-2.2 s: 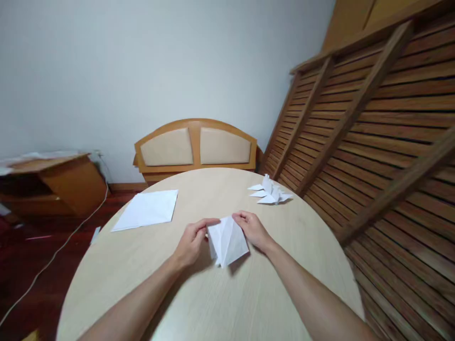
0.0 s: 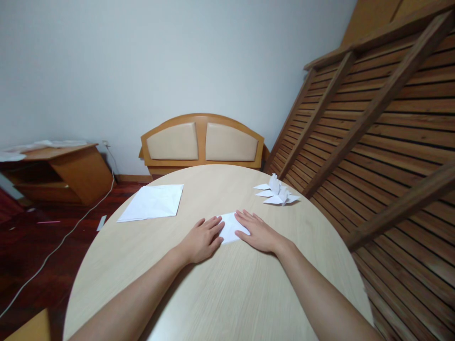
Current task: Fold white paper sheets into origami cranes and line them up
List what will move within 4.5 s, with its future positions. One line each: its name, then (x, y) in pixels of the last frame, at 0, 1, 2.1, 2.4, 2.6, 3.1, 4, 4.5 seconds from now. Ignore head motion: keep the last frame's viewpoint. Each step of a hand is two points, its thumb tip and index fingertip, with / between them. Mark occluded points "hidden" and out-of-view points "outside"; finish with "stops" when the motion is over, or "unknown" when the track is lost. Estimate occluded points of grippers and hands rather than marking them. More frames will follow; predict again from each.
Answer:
left hand: (222, 239)/(227, 225) (223, 240)/(227, 227) (217, 239)/(222, 232) (221, 240)/(231, 231) (222, 239)/(231, 230) (215, 236)/(229, 232) (224, 244)/(236, 240) (216, 247)/(227, 225)
right hand: (236, 233)/(233, 214) (240, 236)/(235, 228) (235, 225)/(239, 227) (235, 225)/(231, 221) (230, 233)/(225, 220) (223, 236)/(225, 219) (238, 217)/(237, 216) (234, 228)/(227, 224)

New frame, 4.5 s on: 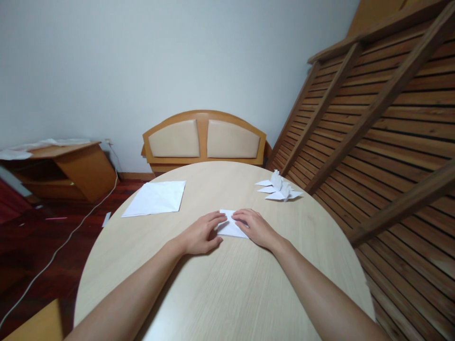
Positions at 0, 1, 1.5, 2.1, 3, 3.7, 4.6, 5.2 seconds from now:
partly folded white origami paper: (230, 224) (226, 228) (228, 222) (227, 216) (229, 216) (231, 219) (233, 234) (232, 235)
left hand: (219, 240)/(229, 219) (221, 225)/(223, 219) (223, 231)/(232, 224) (220, 226)/(223, 213) (227, 231)/(230, 217) (227, 233)/(233, 221) (229, 236)/(233, 215) (225, 229)/(229, 214)
right hand: (236, 222)/(229, 219) (232, 231)/(226, 222) (233, 226)/(224, 225) (223, 245)/(223, 216) (241, 237)/(245, 240) (245, 233)/(246, 241) (236, 227)/(230, 215) (245, 232)/(231, 224)

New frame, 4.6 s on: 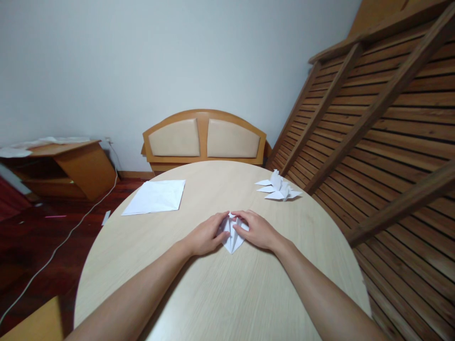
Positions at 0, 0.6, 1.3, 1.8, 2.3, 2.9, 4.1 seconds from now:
left hand: (229, 234)/(232, 214) (224, 227)/(228, 213) (219, 224)/(227, 215) (221, 224)/(226, 213) (221, 218)/(216, 222) (224, 215)/(223, 223) (216, 213)/(214, 216)
right hand: (235, 226)/(229, 213) (244, 231)/(230, 223) (243, 229)/(241, 230) (240, 222)/(237, 222) (234, 221)/(239, 228) (233, 220)/(236, 226) (225, 237)/(230, 204)

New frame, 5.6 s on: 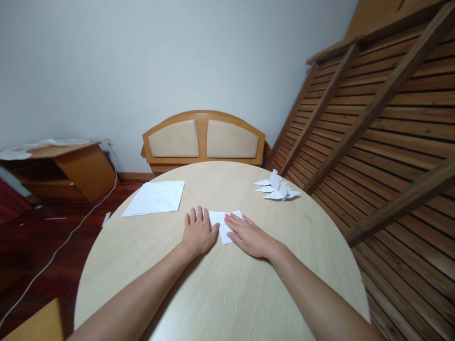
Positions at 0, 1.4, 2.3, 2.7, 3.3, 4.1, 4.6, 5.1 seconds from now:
partly folded white origami paper: (224, 225) (226, 221) (225, 217) (227, 215) (228, 218) (228, 225) (230, 223) (227, 220)
left hand: (217, 223)/(205, 209) (220, 234)/(226, 210) (220, 232)/(225, 215) (215, 215)/(216, 217) (208, 206)/(205, 221) (225, 234)/(231, 219) (221, 229)/(226, 218) (222, 233)/(228, 220)
right hand: (228, 235)/(222, 220) (234, 234)/(227, 218) (233, 222)/(228, 223) (235, 219)/(233, 218) (242, 209)/(238, 201) (224, 230)/(225, 212) (233, 238)/(237, 210) (232, 236)/(229, 214)

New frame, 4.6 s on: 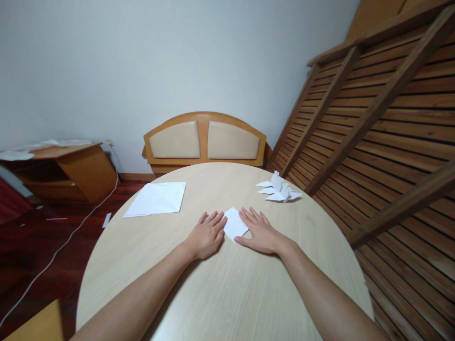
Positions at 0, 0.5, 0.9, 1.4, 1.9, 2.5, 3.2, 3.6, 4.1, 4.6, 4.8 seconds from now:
partly folded white origami paper: (232, 224) (229, 222) (229, 220) (229, 220) (225, 217) (225, 215) (227, 214) (230, 221) (229, 226) stops
left hand: (223, 231)/(228, 219) (224, 235)/(230, 222) (227, 230)/(228, 228) (222, 227)/(227, 220) (220, 223)/(224, 219) (220, 223)/(224, 220) (226, 230)/(230, 225) (228, 236)/(235, 230) (224, 231)/(229, 225) (222, 247)/(229, 221) (221, 248)/(229, 221)
right hand: (235, 240)/(238, 212) (234, 238)/(231, 216) (236, 230)/(234, 226) (239, 222)/(240, 222) (224, 247)/(223, 219) (222, 250)/(221, 222) (235, 231)/(238, 213) (237, 227)/(234, 212) (242, 229)/(232, 226) (240, 237)/(228, 229) (239, 234)/(229, 231)

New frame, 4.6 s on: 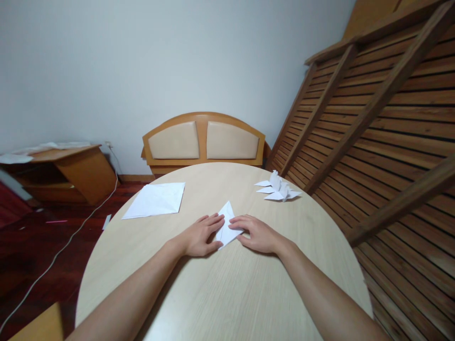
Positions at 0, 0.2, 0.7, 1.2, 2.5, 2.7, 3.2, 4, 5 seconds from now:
left hand: (221, 246)/(227, 221) (220, 248)/(227, 221) (223, 247)/(232, 227) (223, 248)/(235, 229) (227, 240)/(236, 231) (227, 242)/(237, 231) (227, 244)/(236, 231) (229, 244)/(237, 229) (228, 240)/(238, 230)
right hand: (239, 237)/(227, 228) (237, 234)/(228, 230) (241, 234)/(231, 234) (237, 229)/(237, 228) (230, 248)/(230, 215) (230, 247)/(230, 214) (241, 218)/(242, 206) (242, 222)/(238, 214) (235, 227)/(231, 212)

